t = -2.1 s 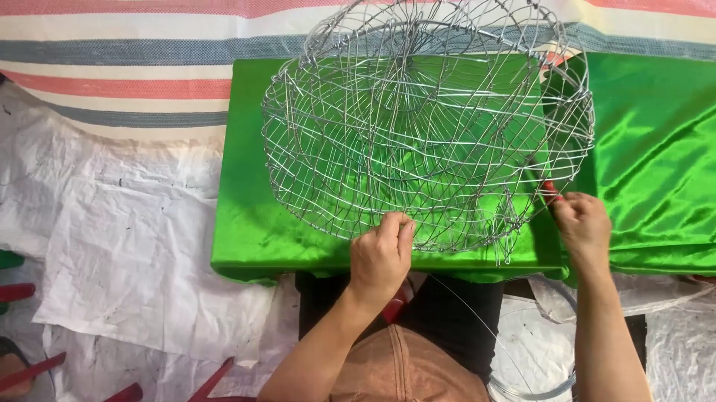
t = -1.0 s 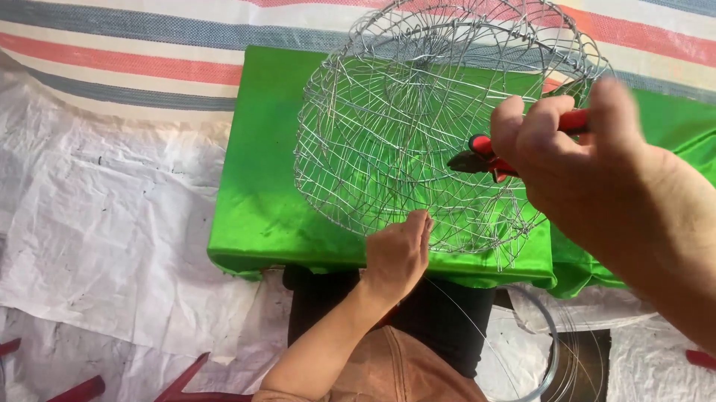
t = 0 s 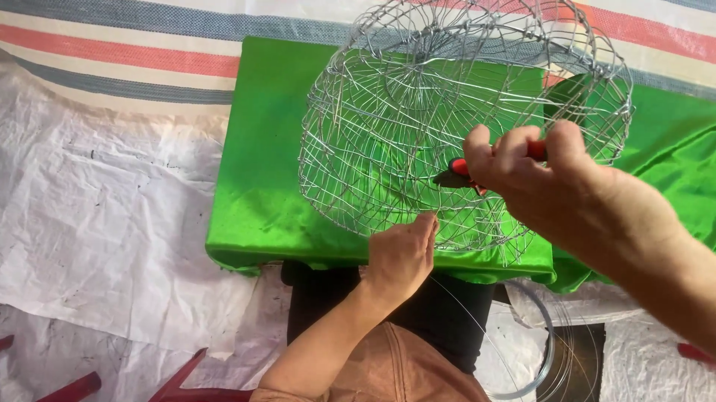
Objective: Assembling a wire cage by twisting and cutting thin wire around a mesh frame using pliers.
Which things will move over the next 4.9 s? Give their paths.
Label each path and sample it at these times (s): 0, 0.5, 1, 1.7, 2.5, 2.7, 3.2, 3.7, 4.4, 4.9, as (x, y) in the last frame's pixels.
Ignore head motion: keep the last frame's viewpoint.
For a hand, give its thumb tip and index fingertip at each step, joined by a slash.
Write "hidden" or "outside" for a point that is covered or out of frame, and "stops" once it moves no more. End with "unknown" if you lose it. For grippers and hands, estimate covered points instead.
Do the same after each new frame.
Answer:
silver wire mesh cage: (459, 121) (463, 128) (462, 127) (461, 134) (462, 132) (459, 133) (450, 132) (459, 131) (483, 119) (466, 131)
red and black pliers: (483, 168) (492, 176) (536, 262) (447, 270) (462, 275) (482, 271) (456, 272) (453, 269) (473, 259) (445, 265)
left hand: (437, 227)/(431, 229) (427, 236)/(423, 237) (428, 235)/(424, 247) (431, 244)/(424, 251) (437, 250)/(427, 248) (439, 245)/(431, 245) (422, 271)/(419, 250) (397, 297)/(407, 285) (446, 108)/(432, 74) (401, 214)/(360, 188)
right hand: (547, 151)/(556, 148) (535, 146)/(504, 144) (529, 320)/(502, 275) (453, 338)/(445, 312) (473, 333)/(452, 308) (488, 334)/(473, 301) (467, 336)/(458, 310) (461, 326)/(443, 290) (473, 333)/(450, 284) (441, 329)/(428, 286)

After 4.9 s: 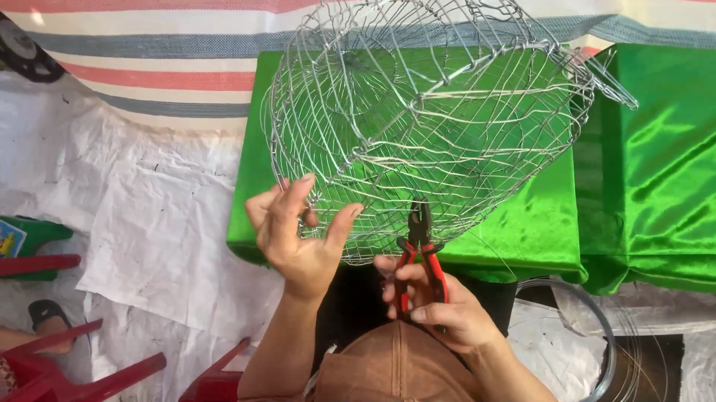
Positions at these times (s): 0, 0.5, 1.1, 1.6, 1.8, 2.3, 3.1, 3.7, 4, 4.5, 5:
silver wire mesh cage: (423, 121) (410, 120) (406, 120) (402, 122) (399, 126) (388, 127) (382, 121) (390, 122) (396, 122) stops
red and black pliers: (421, 257) (424, 258) (426, 258) (424, 260) (427, 253) (462, 241) (440, 218) (439, 219) (443, 227) (440, 231) (439, 234)
left hand: (357, 205)/(310, 182) (357, 217)/(312, 198) (345, 225)/(310, 204) (353, 221)/(320, 206) (354, 224)/(318, 209) (349, 224)/(324, 216) (340, 236)/(311, 231) (342, 241)/(317, 238) (345, 241)/(320, 238) stops
right hand: (415, 321)/(401, 278) (419, 327)/(414, 298) (413, 306)/(411, 301) (415, 311)/(402, 281) (419, 305)/(411, 279) (473, 256)/(474, 240) (465, 228)/(455, 216) (459, 228)/(446, 209) (472, 237)/(469, 233) (472, 236)/(453, 228) (478, 236)/(457, 232)

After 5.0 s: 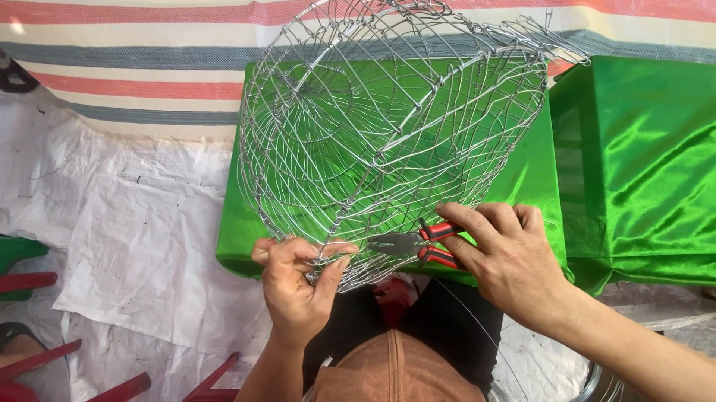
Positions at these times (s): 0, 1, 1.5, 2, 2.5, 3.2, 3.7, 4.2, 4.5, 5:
red and black pliers: (432, 243) (437, 292) (408, 291) (406, 278) (437, 278) (451, 235) (446, 236) (447, 247) stops
left hand: (338, 258)/(320, 254) (353, 254)/(324, 254) (350, 257)/(323, 257) (348, 256)/(316, 256) (342, 250)/(309, 253) (348, 258)/(321, 260) (351, 263)/(324, 264) (352, 267)/(322, 271) (353, 268)/(326, 273) (353, 274)/(323, 279)
right hand: (470, 244)/(450, 241) (439, 329)/(416, 302) (403, 340)/(380, 300) (401, 314)/(381, 291) (457, 304)/(435, 273) (486, 244)/(458, 230) (468, 244)/(459, 230) (497, 247)/(461, 248) (479, 245)/(458, 245) (491, 251)/(460, 246)

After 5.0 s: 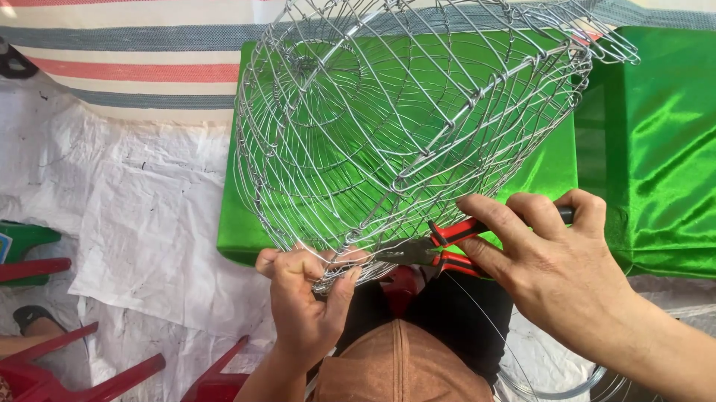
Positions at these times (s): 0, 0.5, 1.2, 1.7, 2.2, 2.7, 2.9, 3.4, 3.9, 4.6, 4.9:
silver wire mesh cage: (401, 125) (399, 126) (390, 125) (391, 126) (393, 128) (397, 127) (398, 127) (401, 126) (401, 128) (401, 127) (380, 125)
red and black pliers: (450, 246) (450, 247) (440, 280) (451, 249) (443, 252) (441, 251) (440, 254) (438, 257) (435, 258) (430, 252) (504, 258)
left hand: (352, 272)/(320, 278) (354, 271)/(325, 280) (350, 265)/(313, 265) (350, 272)/(313, 276) (352, 273)/(316, 279) (351, 275)/(317, 279) (350, 278)/(315, 283) (351, 280)/(313, 290) (347, 280)/(313, 286) (347, 273)/(310, 276) (328, 251)/(272, 245)
right hand: (502, 247)/(468, 242) (498, 244)/(472, 238) (442, 298)/(433, 281) (465, 244)/(457, 238) (485, 255)/(457, 247) (477, 248)/(456, 243) (479, 262)/(450, 252) (468, 260)/(451, 252) (466, 270)/(470, 263) (475, 262)/(472, 255) (511, 281)/(502, 260)

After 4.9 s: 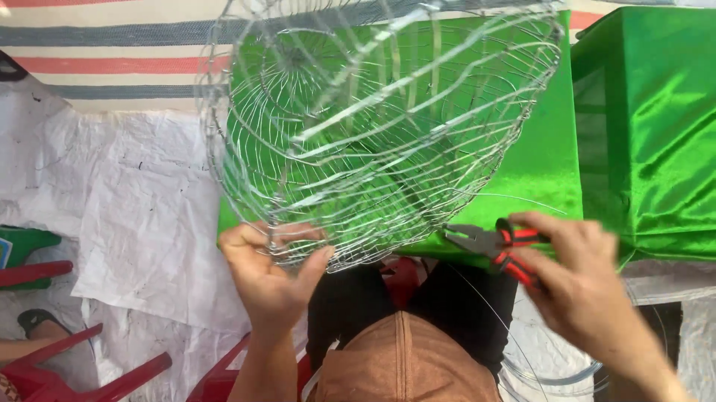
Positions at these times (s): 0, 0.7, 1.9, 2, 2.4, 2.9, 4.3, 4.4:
silver wire mesh cage: (375, 117) (336, 122) (319, 125) (322, 126) (329, 123) (317, 126) (297, 131) (293, 131)
red and black pliers: (506, 248) (493, 215) (471, 214) stops
left hand: (327, 248)/(269, 243) (284, 238)/(223, 222) (258, 243)/(205, 224) (261, 244)/(193, 235) (263, 238)/(182, 221) (328, 204)/(325, 210) (369, 196)/(328, 155) (370, 170)/(326, 139)
right hand: (514, 271)/(504, 251) (495, 246)/(496, 222) (383, 182)/(389, 183) (388, 181)/(398, 187) (395, 185)/(407, 189) (383, 186)/(395, 190) (378, 201)/(372, 206) (388, 198)/(376, 203)

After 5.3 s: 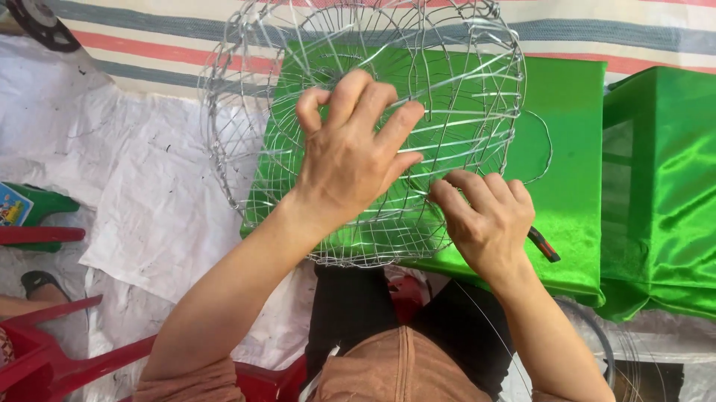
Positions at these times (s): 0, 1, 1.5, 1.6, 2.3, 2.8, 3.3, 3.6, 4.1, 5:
silver wire mesh cage: (364, 125) (438, 124) (451, 126) (456, 127) (465, 127) (493, 132) (496, 133) (492, 134) (491, 133) (481, 136)
left hand: (417, 160)/(414, 114) (450, 200)/(455, 188) (442, 216)/(457, 220) (452, 218)/(460, 223) (478, 248)/(461, 226) (499, 235)/(489, 221) (497, 209)/(502, 206) (497, 216)/(499, 205) (514, 243)/(514, 221) (485, 269)/(500, 236)
right hand: (440, 182)/(437, 188) (524, 230)/(547, 212) (501, 277)/(501, 262) (470, 280)/(470, 259) (460, 280)/(461, 273) (469, 267)/(476, 260) (474, 231)/(486, 230) (477, 226)/(489, 226) (483, 227)/(495, 227) (469, 245)/(462, 253)

